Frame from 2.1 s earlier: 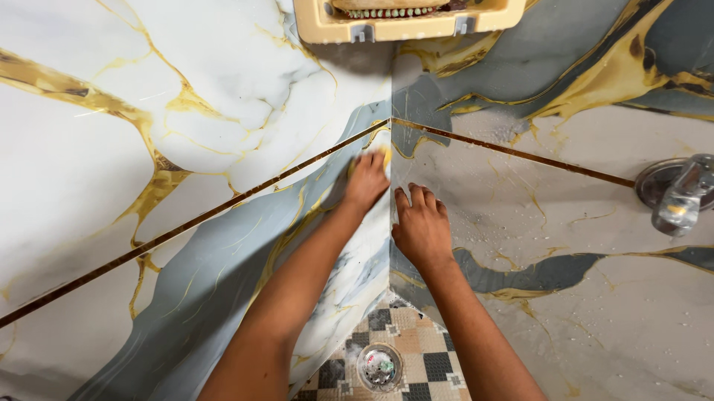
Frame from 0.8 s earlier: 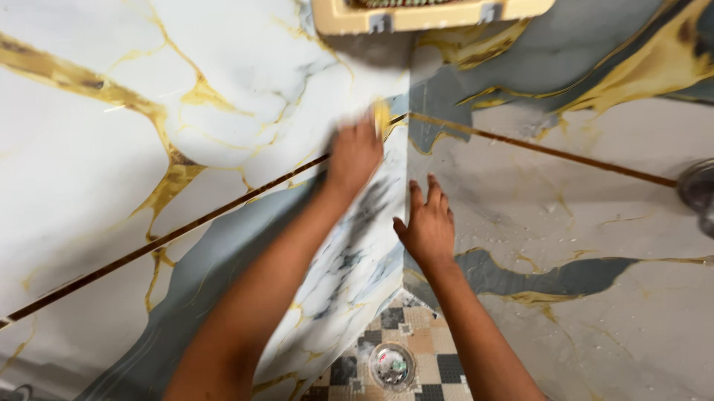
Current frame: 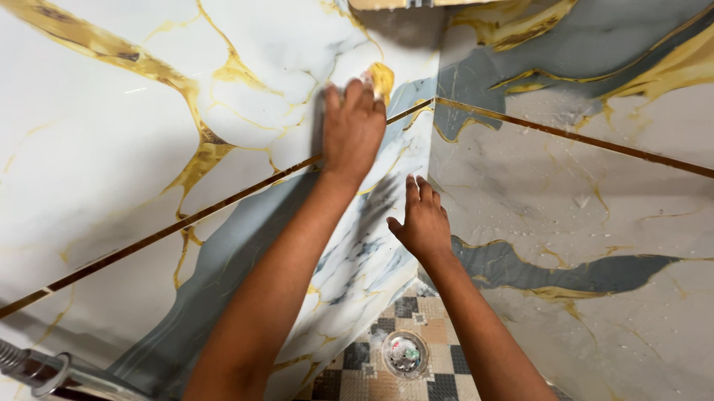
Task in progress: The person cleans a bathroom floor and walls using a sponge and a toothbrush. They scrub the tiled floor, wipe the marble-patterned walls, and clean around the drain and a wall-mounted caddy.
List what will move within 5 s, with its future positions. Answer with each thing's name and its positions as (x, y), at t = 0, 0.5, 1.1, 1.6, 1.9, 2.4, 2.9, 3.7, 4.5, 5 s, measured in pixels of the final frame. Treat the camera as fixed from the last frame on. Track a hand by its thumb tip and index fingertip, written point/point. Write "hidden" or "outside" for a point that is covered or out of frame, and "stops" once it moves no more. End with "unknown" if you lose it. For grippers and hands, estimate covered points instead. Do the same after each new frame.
yellow sponge: (378, 80) (350, 114) (365, 149) (381, 210) (377, 149) (393, 220) (404, 196) (394, 220) (399, 227) (402, 231)
left hand: (372, 123)/(372, 114) (344, 148)/(346, 135) (356, 174)/(356, 165) (370, 225)/(368, 221) (369, 180)/(373, 170) (383, 237)/(381, 231) (396, 216)/(396, 211) (390, 241)/(387, 238) (395, 243)/(392, 241) (400, 250)/(397, 244)
right hand: (391, 222)/(412, 177) (386, 225)/(400, 186) (384, 224)/(400, 179) (396, 234)/(409, 195) (401, 235)/(413, 196) (412, 238)/(420, 200) (411, 245)/(420, 208) (408, 249)/(418, 212) (410, 252)/(419, 220) (413, 252)/(424, 219)

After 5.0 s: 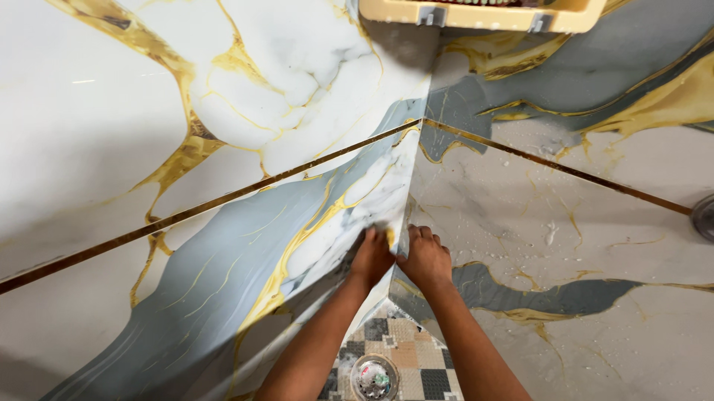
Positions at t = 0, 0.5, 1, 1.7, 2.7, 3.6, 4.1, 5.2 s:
yellow sponge: (388, 236) (391, 155) (391, 205) (395, 245) (386, 203) (445, 174) (429, 162) (444, 176)
left hand: (385, 255)/(382, 249) (385, 192)/(387, 177) (384, 225)/(383, 219) (388, 263)/(384, 261) (381, 227)/(378, 218) (456, 197)/(447, 179) (434, 186)/(431, 167) (442, 199)/(443, 178)
right hand: (400, 259)/(413, 226) (402, 262)/(416, 229) (403, 261)/(416, 230) (413, 257)/(427, 226) (416, 243)/(428, 209) (472, 229)/(476, 192) (459, 225)/(459, 188) (485, 229)/(492, 188)

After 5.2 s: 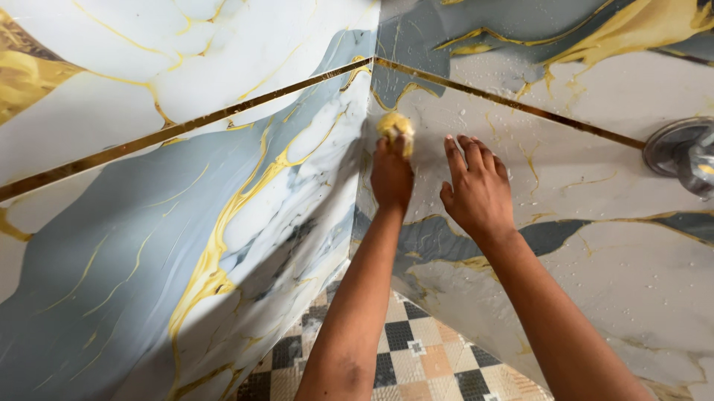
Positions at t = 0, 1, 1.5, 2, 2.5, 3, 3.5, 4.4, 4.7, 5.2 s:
yellow sponge: (395, 130) (389, 283) (382, 270) (371, 254) (351, 245) (365, 291) stops
chrome tap handle: (703, 159) hidden hidden hidden hidden hidden hidden outside outside outside
left hand: (405, 160)/(403, 136) (374, 299)/(390, 287) (382, 284)/(382, 283) (371, 273)/(373, 265) (370, 262)/(368, 251) (590, 159)/(589, 142) outside/(703, 113) outside outside (609, 174)/(610, 147)
right hand: (449, 185)/(451, 139) (423, 295)/(413, 285) (408, 318)/(405, 287) (400, 308)/(395, 286) (403, 286)/(393, 256) (600, 201)/(610, 168) (671, 183)/outside (666, 193)/outside (667, 195)/outside (647, 229)/outside

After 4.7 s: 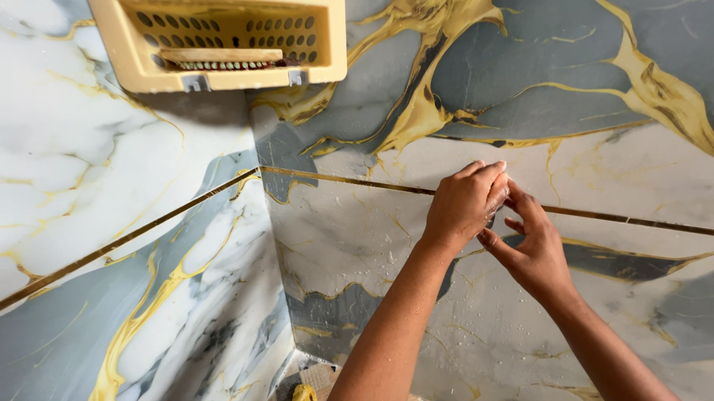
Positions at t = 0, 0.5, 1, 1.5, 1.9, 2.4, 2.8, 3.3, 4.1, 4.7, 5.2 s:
yellow sponge: (303, 393) (303, 393) (325, 368) (330, 369) (332, 353) (356, 353) (327, 335) (320, 356) (321, 397) (321, 376) (378, 399)
chrome tap handle: (494, 200) (485, 185) hidden hidden hidden hidden hidden hidden hidden hidden hidden
green scrap of debris: hidden hidden hidden hidden hidden outside outside outside outside (342, 400) (355, 396)
left hand: (505, 184)/(500, 163) (435, 225)/(435, 205) (334, 378)/(334, 372) (334, 397)/(333, 376) (340, 367)/(337, 359) (357, 366)/(363, 359) (333, 351)/(331, 348) (321, 371)/(322, 363) outside (322, 384)/(324, 371) outside
right hand: (479, 233)/(505, 180) (458, 262)/(485, 221) outside/(352, 367) outside outside/(373, 377) (373, 398)/(386, 397) (372, 398)/outside outside/(369, 384) outside outside (400, 390)/(402, 386)

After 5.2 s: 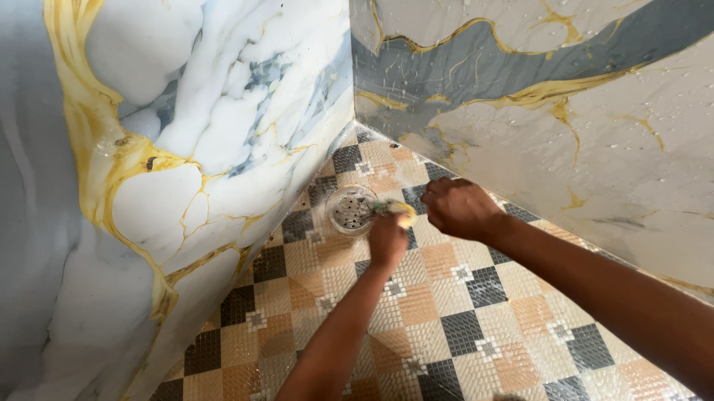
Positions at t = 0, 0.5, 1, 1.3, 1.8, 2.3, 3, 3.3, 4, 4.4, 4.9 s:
yellow sponge: (400, 214) (380, 212) (358, 210) (429, 222) (427, 193) (394, 197) (409, 187) (356, 188) (378, 203) (338, 162) (348, 146)
green scrap of debris: (380, 207) (419, 208) (459, 209) stops
left hand: (401, 231)/(406, 217) (443, 211)/(442, 206) (362, 226)/(359, 212) (427, 236)/(436, 227) (413, 199)/(426, 187) (382, 201)/(391, 184) (399, 196)/(403, 173) (353, 200)/(355, 183) (363, 211)/(372, 194) (340, 172)/(341, 162) (366, 159)/(368, 162)
right hand: (433, 206)/(435, 204) (442, 179)/(437, 170) (445, 185)/(443, 176) (442, 192)/(439, 184) (448, 170)/(443, 160) (430, 189)/(427, 177) (419, 194)/(428, 191) (459, 185)/(460, 184) (454, 195)/(447, 183) (440, 184)/(434, 183) (416, 196)/(409, 181)

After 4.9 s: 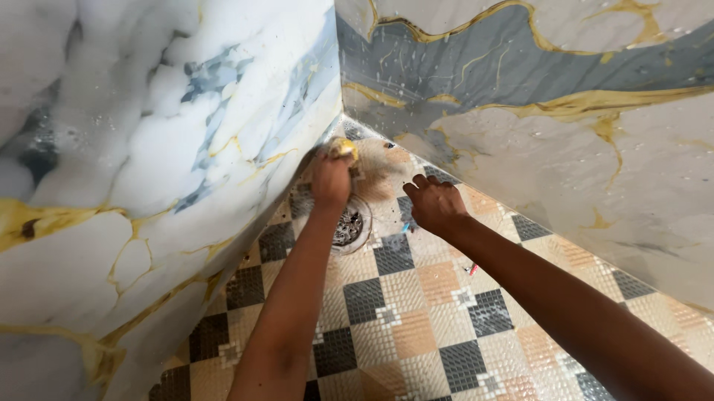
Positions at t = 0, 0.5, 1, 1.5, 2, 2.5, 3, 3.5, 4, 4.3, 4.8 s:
yellow sponge: (343, 150) (355, 132) (309, 191) (320, 177) (342, 151) (325, 188) (320, 229) (355, 248) (363, 253) stops
left hand: (363, 165)/(366, 168) (353, 152)/(351, 144) (310, 210)/(309, 200) (330, 199)/(335, 189) (365, 166)/(358, 170) (325, 204)/(328, 197) (330, 251)/(325, 235) (361, 271)/(361, 263) (369, 269)/(369, 270) (368, 272)/(371, 268) (371, 275)/(371, 270)
right hand: (419, 207)/(411, 190) (401, 223)/(400, 188) (404, 227)/(399, 195) (414, 217)/(403, 200) (408, 215)/(401, 198) (394, 218)/(389, 201) (361, 227)/(351, 218) (389, 266)/(377, 248) (411, 300)/(409, 269) (427, 305)/(421, 276) (427, 335)/(435, 293)

